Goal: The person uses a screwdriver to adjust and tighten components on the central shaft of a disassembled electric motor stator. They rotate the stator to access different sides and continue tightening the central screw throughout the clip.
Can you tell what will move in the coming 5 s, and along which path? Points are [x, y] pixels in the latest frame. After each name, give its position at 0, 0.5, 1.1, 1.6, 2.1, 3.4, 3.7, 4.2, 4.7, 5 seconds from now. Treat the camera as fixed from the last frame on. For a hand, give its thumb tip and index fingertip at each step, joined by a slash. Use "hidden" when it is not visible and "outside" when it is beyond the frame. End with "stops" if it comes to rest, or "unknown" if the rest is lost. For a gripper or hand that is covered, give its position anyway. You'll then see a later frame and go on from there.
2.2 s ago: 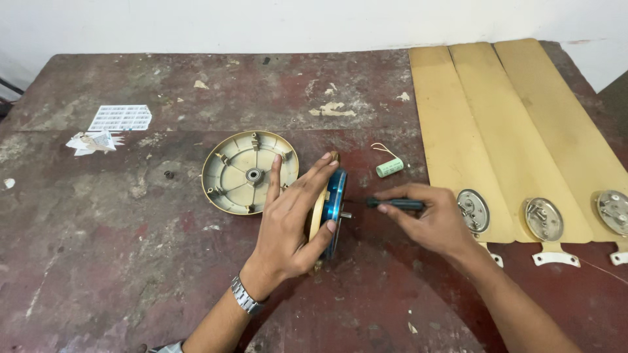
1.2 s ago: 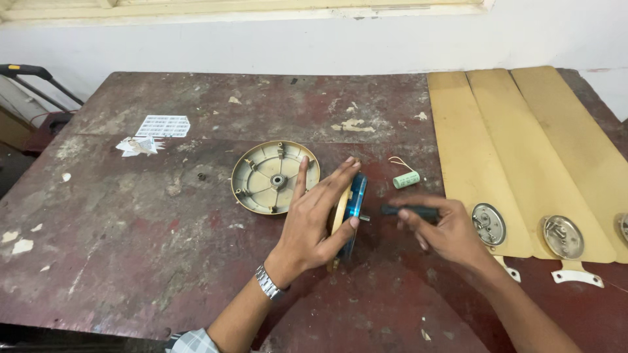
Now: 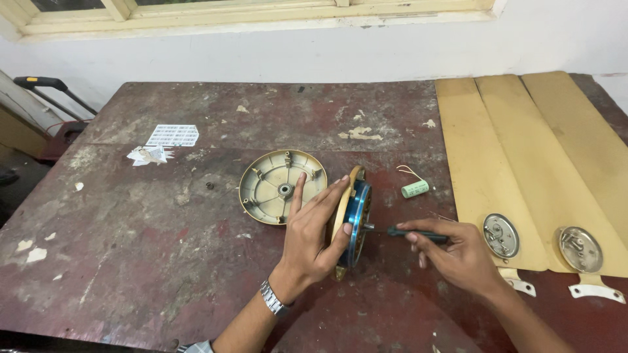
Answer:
dark green-handled screwdriver: [405, 233] [406, 241] [413, 225] [413, 220] [410, 221] [406, 226] [405, 236] [411, 233] [411, 215] [407, 238]
right hand: [409, 235]/[399, 222] [407, 249]/[401, 236] [416, 230]/[406, 215] [419, 226]/[411, 212] [418, 232]/[411, 216] [417, 237]/[406, 223] [412, 243]/[404, 234] [424, 238]/[405, 224] [423, 226]/[408, 212] [414, 243]/[399, 229]

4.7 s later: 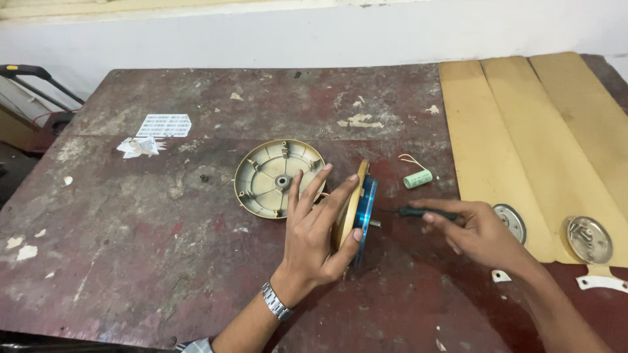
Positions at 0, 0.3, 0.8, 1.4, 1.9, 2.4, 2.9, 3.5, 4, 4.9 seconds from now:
dark green-handled screwdriver: [416, 212] [412, 235] [413, 215] [410, 226] [418, 222] [415, 223] [411, 219] [411, 216] [409, 230] [412, 231]
left hand: [357, 229]/[351, 179] [358, 224]/[351, 175] [359, 225]/[353, 175] [350, 215]/[345, 176] [351, 218]/[346, 180] [349, 217]/[343, 179] [351, 217]/[344, 176] [350, 218]/[343, 176] [351, 218]/[346, 179] [355, 216]/[350, 175]
right hand: [428, 224]/[413, 208] [419, 240]/[403, 226] [419, 228]/[408, 214] [427, 242]/[417, 222] [437, 229]/[431, 213] [432, 229]/[425, 214] [423, 231]/[414, 208] [423, 229]/[413, 209] [414, 243]/[407, 223] [417, 236]/[411, 224]

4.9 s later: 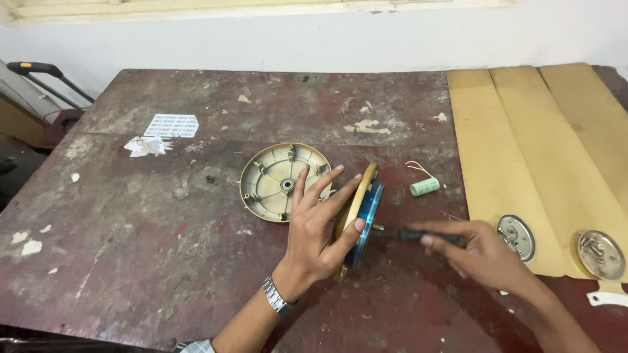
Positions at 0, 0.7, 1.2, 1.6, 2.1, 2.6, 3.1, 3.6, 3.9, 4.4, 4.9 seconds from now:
dark green-handled screwdriver: [418, 234] [419, 225] [428, 219] [426, 225] [418, 229] [419, 223] [414, 248] [463, 202] [446, 217] [422, 225] [418, 228]
left hand: [363, 218]/[358, 176] [363, 217]/[357, 176] [361, 215]/[356, 174] [361, 216]/[355, 175] [365, 222]/[358, 177] [359, 219]/[353, 179] [361, 221]/[354, 177] [349, 211]/[349, 172] [336, 208]/[346, 175] [331, 207]/[348, 183] [338, 214]/[354, 190]
right hand: [423, 240]/[417, 228] [427, 240]/[416, 219] [438, 226]/[427, 212] [433, 236]/[422, 217] [423, 238]/[415, 219] [424, 234]/[418, 215] [423, 260]/[410, 240] [472, 209]/[465, 198] [455, 220]/[451, 211] [427, 233]/[433, 217] [420, 236]/[423, 217]

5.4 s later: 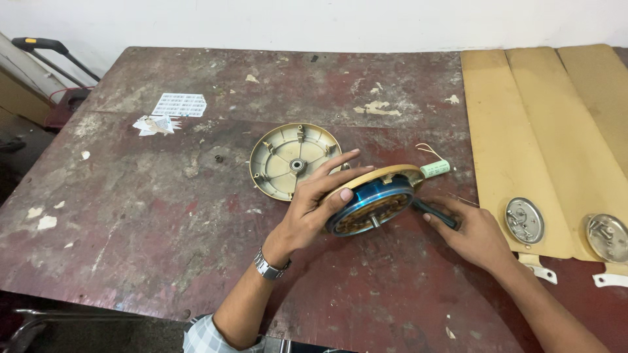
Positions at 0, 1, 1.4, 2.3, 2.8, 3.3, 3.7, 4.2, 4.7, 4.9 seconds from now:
dark green-handled screwdriver: [425, 207] [425, 208] [427, 208] [438, 200] [458, 201] [479, 224] [459, 237] [464, 234] [454, 239] [451, 244]
right hand: [427, 217]/[432, 197] [429, 218]/[434, 199] [429, 218]/[434, 198] [442, 209]/[444, 192] [466, 199]/[473, 194] [501, 233]/[499, 225] [472, 255]/[478, 240] [477, 246]/[483, 236] [454, 255]/[467, 243] [453, 257]/[465, 244]

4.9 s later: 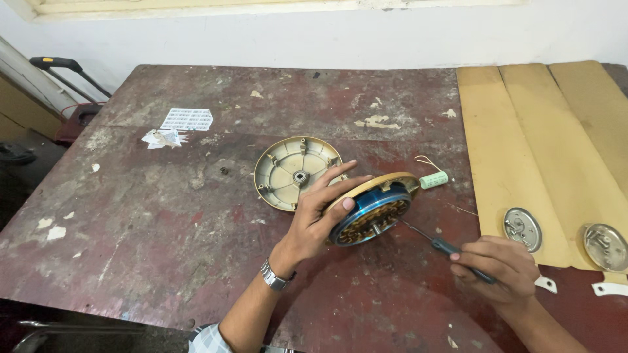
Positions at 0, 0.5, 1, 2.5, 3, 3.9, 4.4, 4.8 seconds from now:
dark green-handled screwdriver: [447, 250] [446, 251] [432, 252] [427, 251] [406, 260] [424, 238] [417, 241] [408, 245]
right hand: [450, 263]/[461, 250] [449, 270]/[460, 255] [433, 273]/[439, 256] [425, 270]/[430, 255] [406, 282]/[411, 268] [431, 250]/[439, 242] [422, 254]/[427, 248] [412, 264]/[418, 254]

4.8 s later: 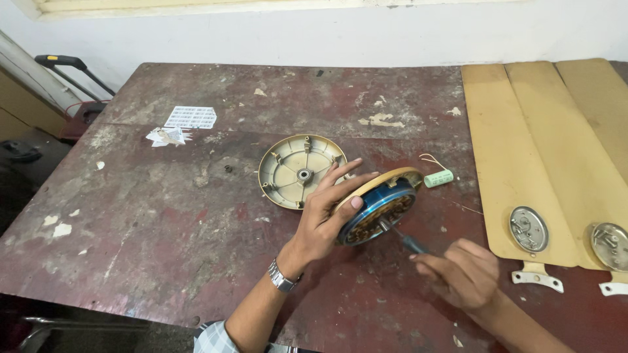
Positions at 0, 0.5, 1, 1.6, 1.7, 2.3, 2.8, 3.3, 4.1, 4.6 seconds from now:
dark green-handled screwdriver: [412, 246] [422, 238] [417, 254] [406, 249] [426, 245] [398, 256] [425, 245] [403, 262] [403, 252] [421, 246]
right hand: [416, 266]/[422, 256] [428, 249]/[434, 247] [413, 271]/[422, 265] [406, 269]/[420, 265] [423, 257]/[432, 254] [398, 280]/[409, 273] [419, 258]/[430, 256] [400, 281]/[411, 274] [404, 275]/[415, 270] [414, 262]/[424, 257]

